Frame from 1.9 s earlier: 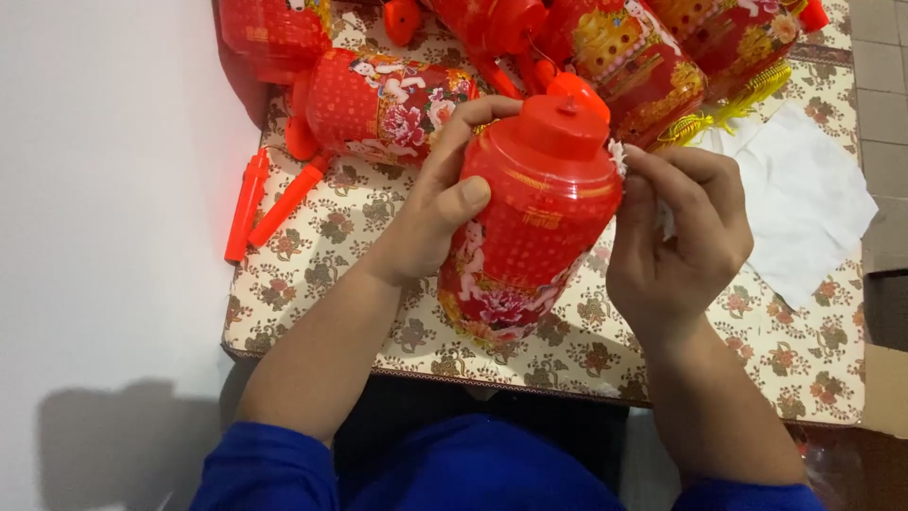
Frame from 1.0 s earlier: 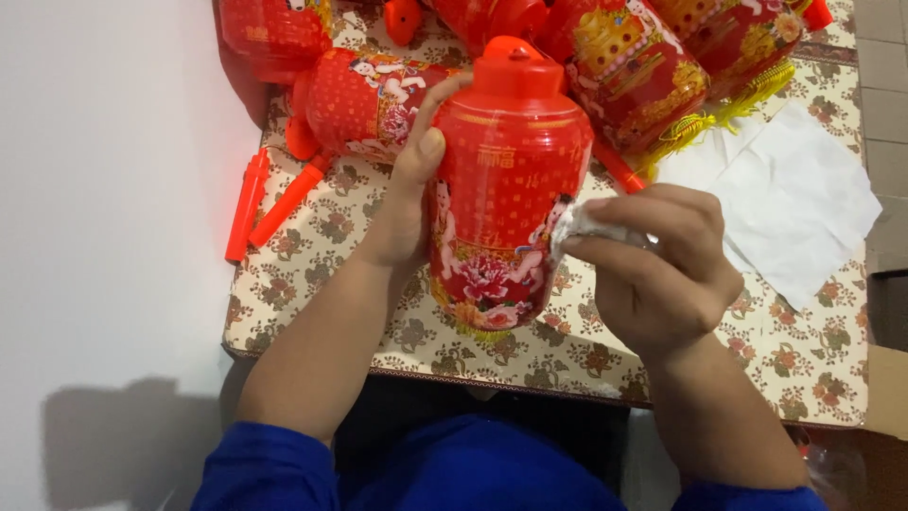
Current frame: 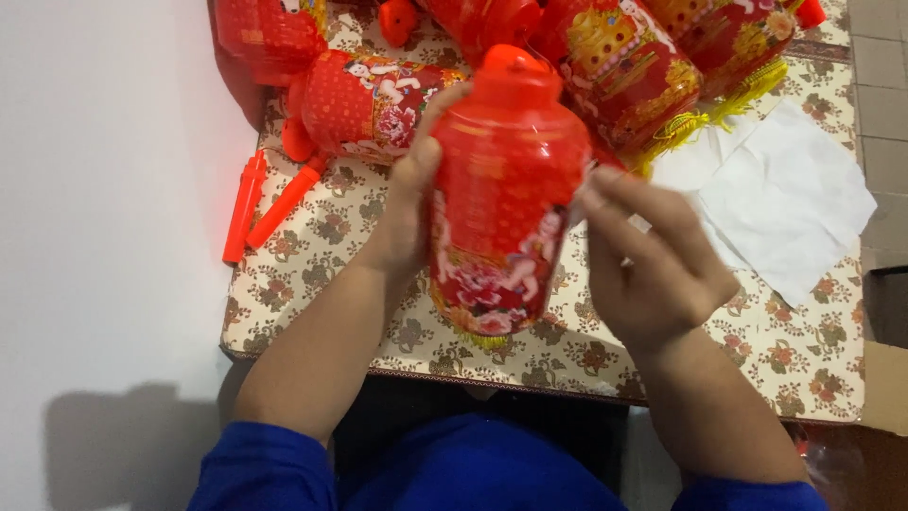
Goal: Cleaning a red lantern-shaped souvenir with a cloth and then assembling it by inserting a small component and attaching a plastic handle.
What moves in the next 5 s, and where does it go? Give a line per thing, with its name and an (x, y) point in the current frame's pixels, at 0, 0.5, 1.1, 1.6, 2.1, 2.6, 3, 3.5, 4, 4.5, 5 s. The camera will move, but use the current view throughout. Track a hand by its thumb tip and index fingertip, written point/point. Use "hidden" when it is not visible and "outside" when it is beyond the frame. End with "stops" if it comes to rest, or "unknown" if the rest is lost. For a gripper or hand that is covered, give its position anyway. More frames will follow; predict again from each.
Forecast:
red printed lantern with heart-shaped top piece: (504, 202) (517, 205) (532, 205) (536, 209) (514, 218) (518, 205) (528, 206) (542, 225) (536, 225) (528, 228) (527, 224)
crumpled white wipe: (583, 192) (573, 225) (619, 193) (615, 203) (606, 196) (569, 255) (593, 249) (595, 268) (620, 221) (618, 199) (618, 216)
left hand: (437, 142)/(488, 94) (491, 214)/(505, 97) (517, 281)/(519, 112) (515, 290)/(521, 116) (478, 275)/(511, 110) (482, 259)/(507, 106) (498, 279)/(513, 113) (503, 301)/(520, 144) (492, 294)/(527, 138) (483, 286)/(529, 138) (494, 286)/(529, 136)
right hand: (582, 204)/(592, 199) (579, 238)/(595, 236) (639, 184)/(649, 178) (617, 216)/(626, 215) (613, 210)/(614, 209) (578, 267)/(586, 272) (585, 268)/(603, 274) (596, 284)/(616, 281) (625, 236)/(645, 231) (620, 247)/(624, 216) (613, 233)/(614, 232)

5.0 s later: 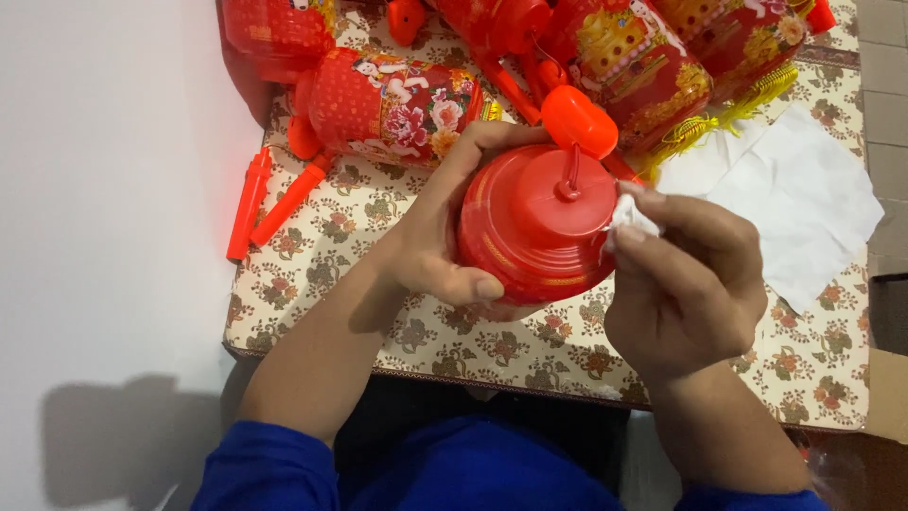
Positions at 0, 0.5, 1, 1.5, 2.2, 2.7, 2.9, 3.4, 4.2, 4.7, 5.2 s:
red printed lantern with heart-shaped top piece: (536, 227) (540, 222) (544, 223) (550, 223) (545, 183) (534, 197) (526, 208) (524, 203) (522, 206) (523, 200) (528, 201)
crumpled white wipe: (629, 220) (622, 210) (614, 235) (631, 194) (600, 215) (604, 214) (629, 179) (618, 182) (616, 179) (604, 215) (585, 246)
left hand: (503, 289)/(540, 138) (511, 284)/(542, 135) (510, 285)/(544, 139) (525, 304)/(542, 137) (556, 271)/(517, 108) (517, 247)/(519, 103) (479, 222)/(524, 104) (482, 210)/(508, 96) (474, 212)/(503, 100) (491, 230)/(504, 102) (508, 244)/(512, 107)
right hand: (622, 237)/(624, 236) (642, 234)/(643, 212) (646, 229)/(628, 228) (658, 211)/(647, 195) (579, 217)/(613, 223) (598, 231)/(629, 231) (629, 199)/(655, 193) (617, 197)/(640, 192) (615, 195)/(628, 192) (610, 231)/(620, 205) (585, 266)/(592, 241)

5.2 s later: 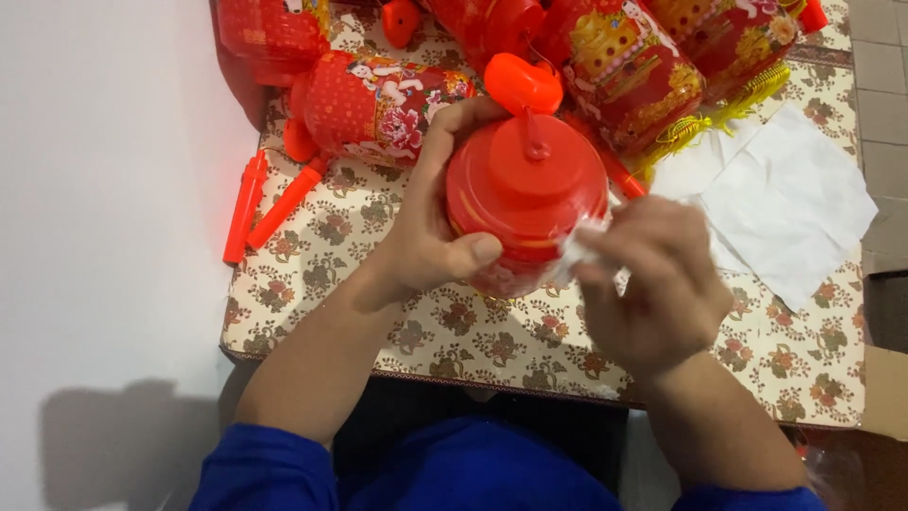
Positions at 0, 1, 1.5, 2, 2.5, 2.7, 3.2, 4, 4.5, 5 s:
red printed lantern with heart-shaped top piece: (524, 202) (533, 212) (530, 207) (523, 208) (528, 202) (533, 191) (519, 197) (521, 194) (527, 203) (517, 180)
crumpled white wipe: (580, 246) (596, 237) (613, 194) (597, 184) (613, 156) (617, 136) (604, 149) (594, 163) (602, 161) (583, 181)
left hand: (503, 244)/(507, 108) (514, 288)/(520, 117) (516, 254)/(516, 109) (518, 234)/(517, 111) (525, 218)/(532, 89) (529, 191)/(538, 71) (528, 221)/(534, 100) (521, 234)/(509, 101) (524, 244)/(529, 112) (501, 186)/(516, 65)
right hand: (581, 266)/(587, 241) (597, 257)/(604, 225) (632, 201)/(627, 180) (612, 204)/(609, 173) (635, 180)/(628, 136) (642, 158)/(632, 110) (615, 166)/(600, 140) (595, 169)/(613, 158) (603, 169)/(614, 149) (577, 192)/(593, 188)

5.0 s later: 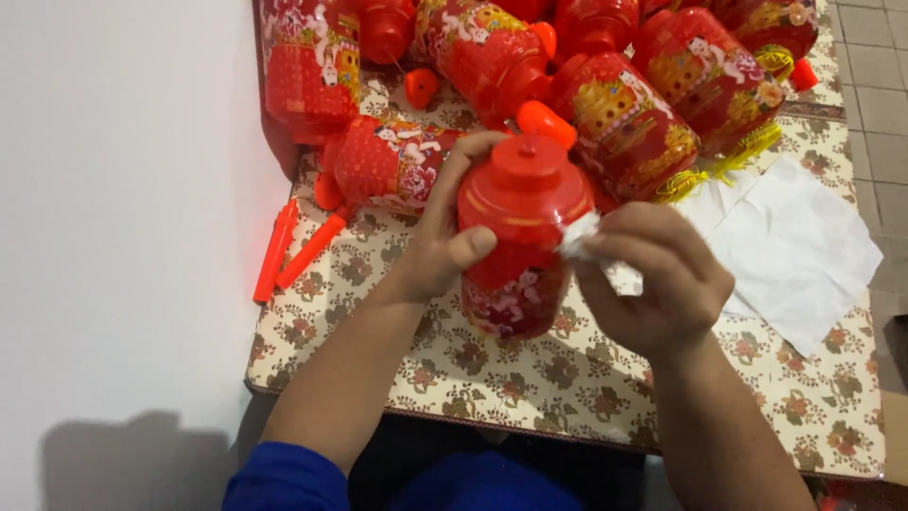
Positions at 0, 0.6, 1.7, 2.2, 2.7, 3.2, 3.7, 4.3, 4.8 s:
red printed lantern with heart-shaped top piece: (519, 236) (523, 242) (534, 229) (528, 223) (528, 236) (524, 263) (520, 273) stops
crumpled white wipe: (579, 236) (605, 212) (588, 236) (558, 262) (588, 221) (599, 215) (586, 212) (569, 226) (573, 257)
left hand: (504, 241)/(518, 138) (495, 256)/(532, 159) (538, 291)/(522, 176) (530, 284)/(505, 176) (521, 287)/(523, 179) (509, 255)/(539, 174) (519, 251)/(544, 179) (513, 243)/(548, 179) (512, 252)/(550, 180)
right hand: (574, 245)/(587, 243) (613, 221)/(623, 216) (598, 242)/(607, 229) (555, 281)/(565, 273) (603, 228)/(602, 219) (602, 225)/(623, 198) (591, 216)/(607, 210) (580, 240)/(583, 224) (589, 270)/(590, 270)

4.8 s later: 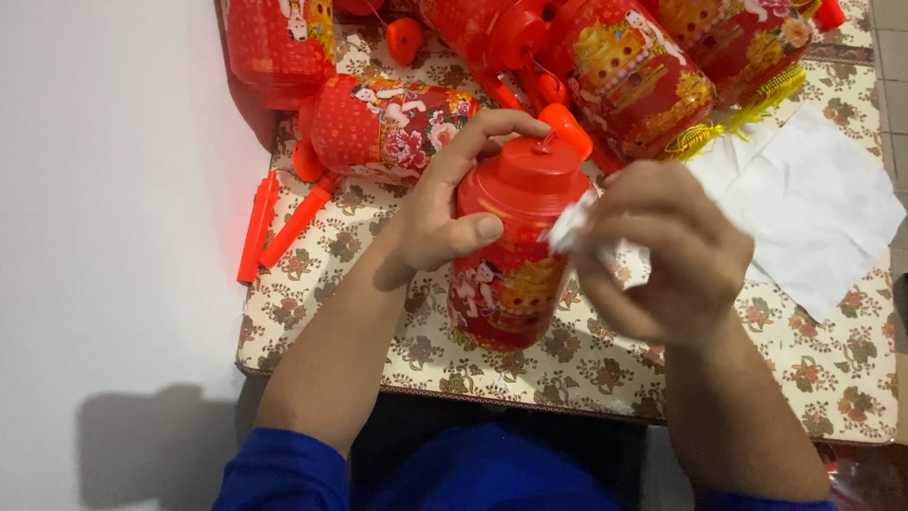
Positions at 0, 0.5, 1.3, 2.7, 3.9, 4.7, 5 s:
red printed lantern with heart-shaped top piece: (514, 244) (504, 237) (493, 208) (521, 221) (348, 288) (322, 243) (322, 243)
crumpled white wipe: (572, 224) (581, 199) (557, 265) hidden hidden hidden hidden
red plastic handle tube: hidden hidden hidden hidden (572, 249) (549, 247) (564, 247)
left hand: (501, 223)/(543, 136) (444, 182)/(511, 108) (420, 137)/(469, 72) (512, 279)/(538, 135) (585, 273)/(557, 214) (533, 227)/(511, 241) (531, 220)/(507, 241)
right hand: (590, 238)/(591, 238) (597, 210)/(590, 213) (561, 279)/(559, 279) (581, 240)/(570, 157) (575, 275)/(576, 279) (547, 243)/(530, 251) (538, 250)/(532, 235)

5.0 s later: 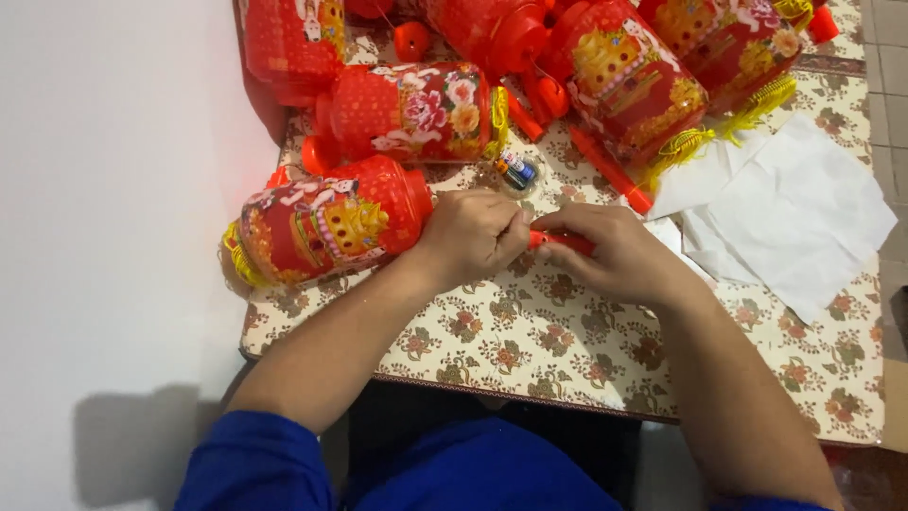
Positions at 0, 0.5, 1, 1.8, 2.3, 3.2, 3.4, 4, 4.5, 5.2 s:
red plastic handle tube: (559, 241) (547, 238) (563, 234) (561, 234) (557, 239) (574, 213) (569, 208) (547, 211) (546, 216) (549, 205)
black battery: (514, 176) (514, 176) (514, 176) (514, 176) (514, 176) (520, 176) (518, 160) (519, 182) (526, 190) hidden
blue battery: (522, 169) (522, 169) (522, 169) (522, 169) (522, 169) (522, 169) hidden hidden hidden (491, 157)
left hand: (528, 214)/(505, 235) (524, 201)/(498, 233) (522, 198)/(499, 237) (522, 196)/(498, 233) (529, 204)/(502, 239) (498, 176)/(508, 171) (509, 170)/(520, 150) (531, 198)/(530, 170) (538, 206)/(536, 185) (496, 186)/(497, 168)
right hand: (535, 244)/(530, 230) (540, 237)/(535, 236) (536, 242)/(539, 218) (534, 236)/(530, 210) (538, 241)/(532, 232) (559, 225)/(558, 205) (556, 220)/(553, 213) (535, 230)/(537, 225) (530, 233)/(531, 236) (539, 220)/(541, 225)

